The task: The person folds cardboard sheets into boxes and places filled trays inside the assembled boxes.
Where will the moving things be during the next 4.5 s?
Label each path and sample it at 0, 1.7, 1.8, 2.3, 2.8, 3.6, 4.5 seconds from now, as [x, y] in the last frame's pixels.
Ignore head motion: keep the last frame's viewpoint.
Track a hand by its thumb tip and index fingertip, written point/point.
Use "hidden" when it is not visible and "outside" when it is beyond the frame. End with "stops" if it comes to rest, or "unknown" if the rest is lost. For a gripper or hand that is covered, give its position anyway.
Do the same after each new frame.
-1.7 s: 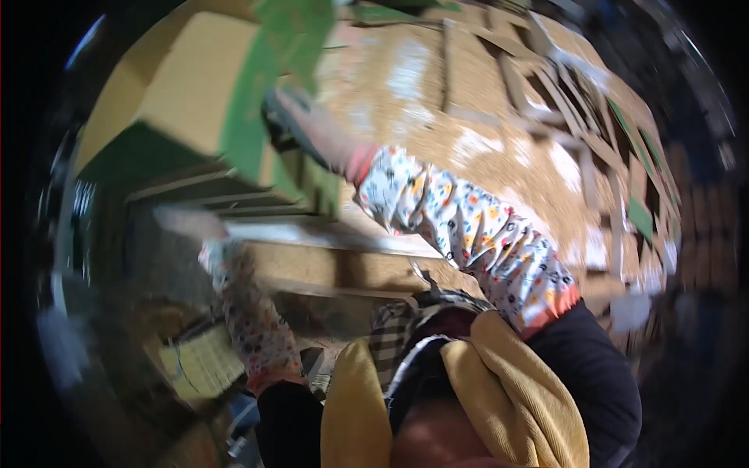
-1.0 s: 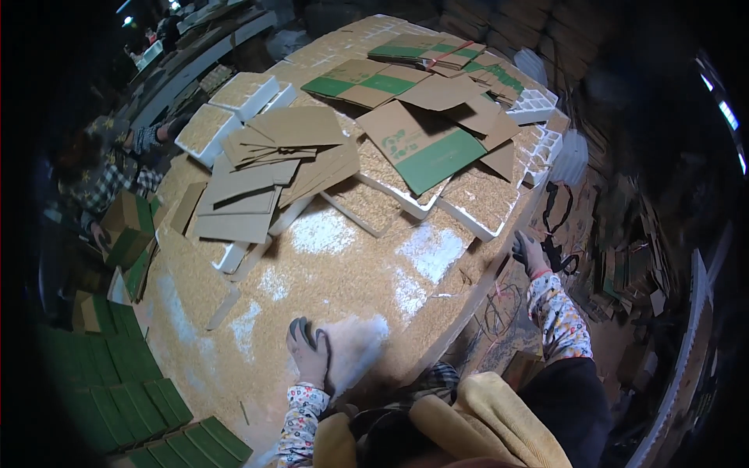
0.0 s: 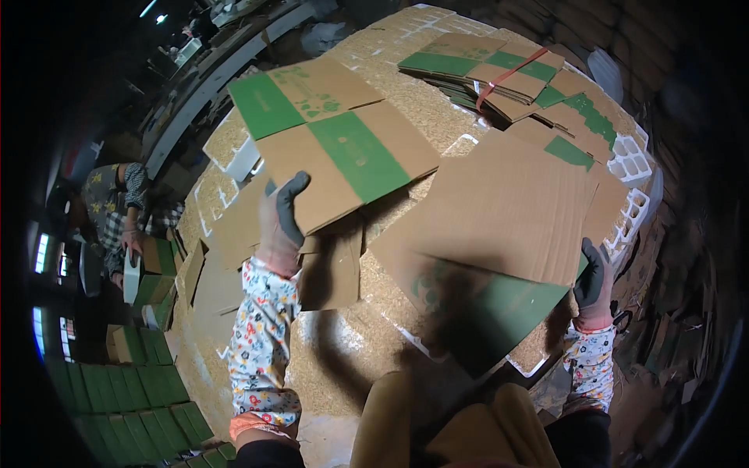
green and brown cardboard box: [334, 140] outside outside outside [287, 467] [290, 464] [292, 447]
green and brown cardboard box: [480, 287] [357, 453] stops
filled white foam tray: [400, 329] [400, 329] [400, 329] [400, 329] [400, 329] [400, 329] [356, 389]
left hand: [306, 178]/[306, 162] outside outside outside/[253, 467] outside/[260, 453] [286, 467]/[266, 454] [259, 430]/[248, 417]
right hand: [577, 260]/[582, 241] [341, 457]/[348, 437] [357, 437]/[386, 399] [328, 453]/[330, 429] [320, 436]/[322, 410] [316, 428]/[327, 415] [432, 401]/[419, 381]

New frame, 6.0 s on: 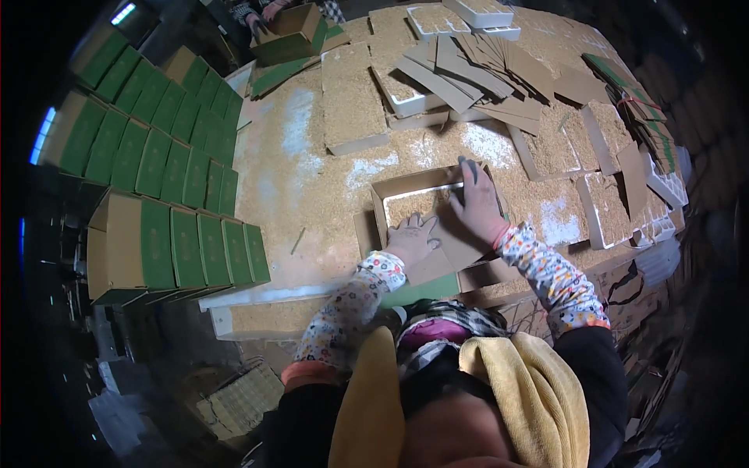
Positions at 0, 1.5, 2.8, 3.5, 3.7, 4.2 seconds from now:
green and brown cardboard box: [431, 222] [411, 226] [101, 245] stops
green and brown cardboard box: [445, 284] [445, 284] [432, 245] [439, 209] [433, 205] [450, 204]
left hand: [435, 242]/[426, 215] [385, 219]/[377, 219] [271, 279]/[259, 278] [347, 208]/[337, 196] [340, 184]/[337, 184] [437, 256]/[417, 211]
right hand: [455, 200]/[463, 166] [458, 212]/[468, 192] [454, 254]/[474, 235] [536, 179]/[538, 165] [526, 170]/[534, 171] [486, 188]/[493, 163]

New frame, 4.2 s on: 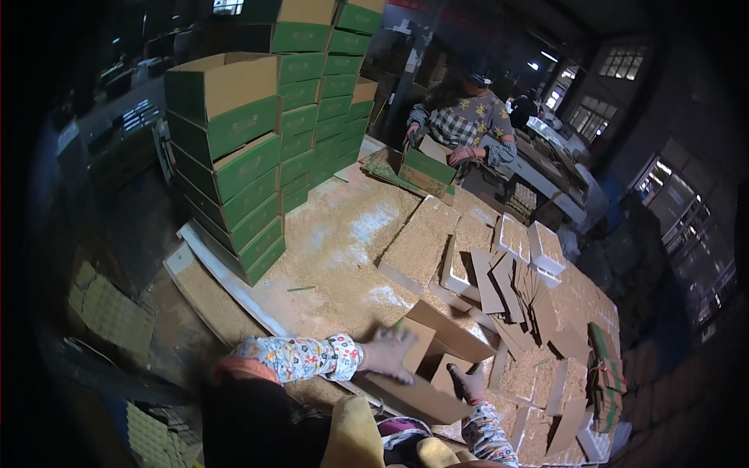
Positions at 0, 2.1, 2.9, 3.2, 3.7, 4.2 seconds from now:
green and brown cardboard box: [431, 363] [408, 355] [413, 360] stops
filled white foam tray: hidden [482, 355] [398, 363] [398, 363] hidden hidden
plain cardboard liner sheet: hidden hidden [481, 331] [458, 331] [412, 356] [409, 364]
left hand: [403, 385]/[413, 348] [403, 299]/[409, 304] [386, 319]/[384, 308] [388, 324]/[383, 311] [387, 377]/[402, 354] [386, 339]/[385, 328]
right hand: [462, 369]/[479, 357] [511, 389]/[510, 377] [484, 344]/[508, 342] [476, 341]/[481, 334] [409, 387]/[417, 369] [473, 375]/[476, 365]

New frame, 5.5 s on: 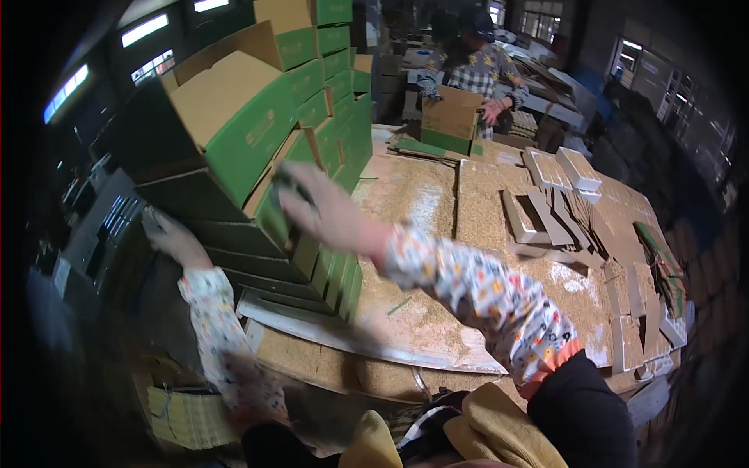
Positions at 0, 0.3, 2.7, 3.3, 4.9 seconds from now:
bundle of flat green and brown boxes: [661, 263] [661, 263] [633, 224] [565, 285] [537, 319]
red plastic strap: hidden hidden [616, 314] [546, 337] hidden
left hand: [160, 212]/[152, 210] [418, 318]/[407, 296] [630, 302]/[617, 233] [543, 298]/[535, 276] [310, 446]/[305, 443]
right hand: [281, 207]/[291, 168] [484, 389]/[491, 370] [664, 267]/[653, 253] [605, 308]/[599, 292] [404, 439]/[376, 425]

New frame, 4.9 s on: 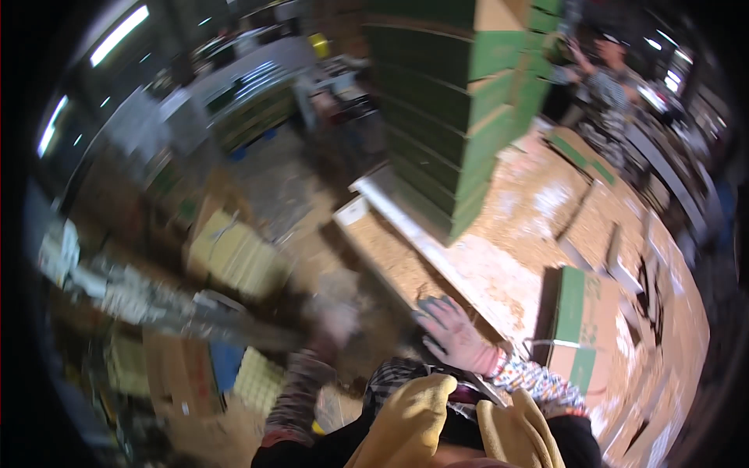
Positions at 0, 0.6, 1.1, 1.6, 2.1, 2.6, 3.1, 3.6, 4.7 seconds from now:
bundle of flat green and brown boxes: [582, 333] [582, 333] [582, 333] [582, 333] [582, 333] [582, 333] [582, 333] hidden [557, 346]
dark scissors: hidden [555, 391] [583, 380] [588, 358] hidden [565, 373] [312, 337] hidden hidden
red plastic strap: hidden [595, 395] [598, 382] [602, 371] [595, 380] [394, 406] [330, 435] [278, 451] hidden
left hand: [348, 309]/[345, 306] [556, 389]/[557, 386] [573, 374]/[571, 367] [578, 368]/[577, 364] [570, 375]/[567, 370] [293, 389]/[291, 388] [306, 442]/[302, 445] [289, 461]/[289, 463] [537, 247]/[542, 257]
right hand: [439, 340]/[432, 309] [557, 401]/[554, 395] [580, 385]/[576, 387] [586, 371]/[579, 373] [704, 394]/[702, 386] [569, 363]/[563, 365] [327, 350]/[318, 323] [102, 303]/[72, 296] [544, 407]/[545, 400]

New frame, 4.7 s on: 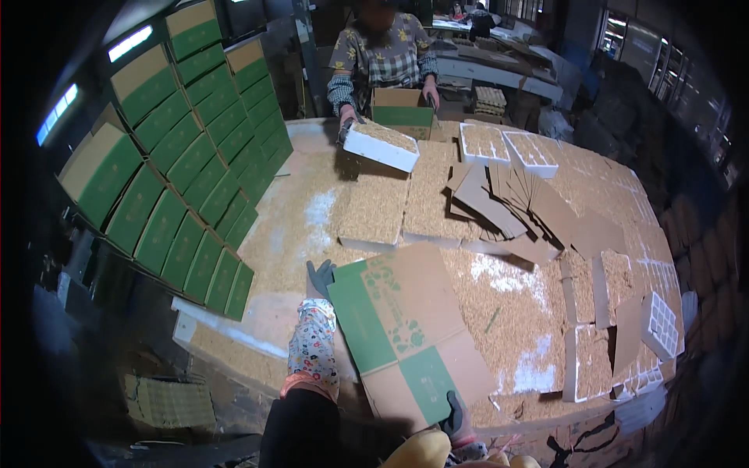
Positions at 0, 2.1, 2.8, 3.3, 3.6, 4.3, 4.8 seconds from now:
filled white foam tray: [589, 362] hidden [579, 358] [563, 304] [514, 279] [476, 292] [449, 319]
bundle of flat green and brown boxes: [407, 333] [451, 381] stops
green and brown cardboard box: hidden [475, 349] [447, 305] [477, 291] [487, 337] [481, 353] [472, 302]
left hand: [311, 260]/[334, 260] [433, 350]/[426, 313] [391, 290]/[388, 266] [435, 292]/[430, 260] [444, 272]/[450, 260] [431, 314]/[438, 284] [428, 315]/[415, 288]
right hand: [447, 396]/[448, 385] [580, 318]/[539, 315] [593, 383]/[589, 386] [617, 339]/[600, 328] [578, 282]/[560, 283] [545, 290]/[552, 273] [592, 321]/[624, 304]

